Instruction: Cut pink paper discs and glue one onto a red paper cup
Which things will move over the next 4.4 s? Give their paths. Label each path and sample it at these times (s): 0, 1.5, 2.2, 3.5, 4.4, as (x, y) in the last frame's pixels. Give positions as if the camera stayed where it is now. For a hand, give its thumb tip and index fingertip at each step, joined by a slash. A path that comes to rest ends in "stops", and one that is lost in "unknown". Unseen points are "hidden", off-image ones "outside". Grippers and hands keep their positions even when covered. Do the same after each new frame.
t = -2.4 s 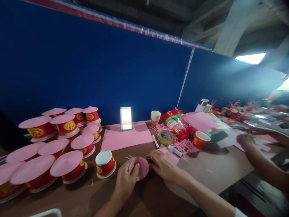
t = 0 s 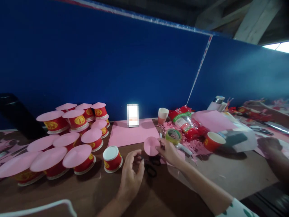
pink paper disc: (152, 146) (147, 137) stops
black-handled scissors: (146, 163) (146, 163) (146, 163) (154, 157) (155, 149)
white and blue glue stick: (185, 149) hidden (183, 147) (167, 171) (155, 152)
left hand: (142, 162)/(141, 152) (152, 174)/(151, 177) (151, 173)/(154, 172) (155, 175)/(156, 170) (148, 165)/(151, 160)
right hand: (158, 147)/(156, 144) (176, 149)/(174, 146) (185, 149)/(184, 145) (173, 175)/(165, 171) (153, 157)/(151, 154)

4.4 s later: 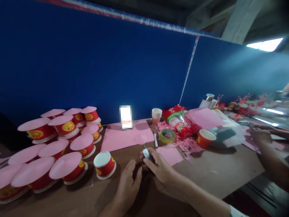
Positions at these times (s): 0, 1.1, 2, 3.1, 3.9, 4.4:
white and blue glue stick: (147, 154) (142, 154) (139, 157) (141, 160) (132, 157) (133, 158)
left hand: (141, 168)/(144, 163) (141, 165)/(139, 157) (142, 163)/(142, 167) (141, 166)/(142, 156) (134, 160)/(135, 152) (133, 159)/(135, 152)
right hand: (146, 160)/(143, 157) (143, 152)/(140, 151) (142, 153)/(137, 150) (139, 163)/(136, 156) (137, 166)/(137, 159) (136, 167)/(134, 168)

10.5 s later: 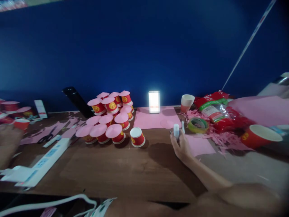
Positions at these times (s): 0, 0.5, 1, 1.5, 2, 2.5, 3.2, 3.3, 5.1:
white and blue glue stick: (177, 131) (175, 132) (179, 127) (174, 128) (170, 130) (169, 130) (169, 130) (167, 131) (164, 134)
red paper cup with gold emblem: (137, 137) (137, 138) (157, 132) (152, 132) (152, 132) (150, 132) (158, 135) (158, 146) hidden
right hand: (171, 135)/(173, 136) (171, 136)/(172, 136) (181, 131)/(178, 130) (178, 130)/(174, 128) (176, 131)/(172, 130) (175, 131)/(171, 129) (174, 131)/(170, 130) (173, 132)/(169, 130) (169, 135)/(166, 131)

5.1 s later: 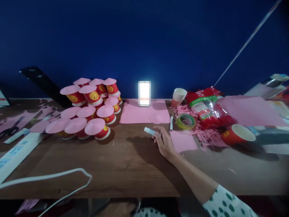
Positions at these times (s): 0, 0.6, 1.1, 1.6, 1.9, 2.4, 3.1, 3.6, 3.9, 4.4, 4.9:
white and blue glue stick: (151, 132) (154, 130) (162, 123) (160, 123) (157, 125) (160, 124) (161, 125) (159, 127) (156, 127) (160, 126) (159, 130)
red paper cup with gold emblem: hidden (144, 168) (142, 121) (147, 121) (144, 122) (142, 120) (146, 125) (145, 126) (145, 127) (146, 129) (146, 131)
left hand: (128, 214)/(141, 208) (129, 181)/(132, 182) (142, 127)/(143, 125) (146, 127)/(140, 116) (147, 128)/(141, 115) (141, 123)/(140, 116) (151, 133)/(147, 120) (150, 132)/(146, 120) (150, 133)/(146, 121) stops
right hand: (157, 134)/(154, 129) (159, 132)/(156, 128) (166, 126)/(162, 123) (163, 126)/(160, 123) (161, 127)/(157, 125) (164, 127)/(159, 123) (164, 127)/(161, 123) (162, 128)/(159, 126) (161, 129)/(157, 127) (166, 125)/(163, 125) (166, 126)/(161, 128)

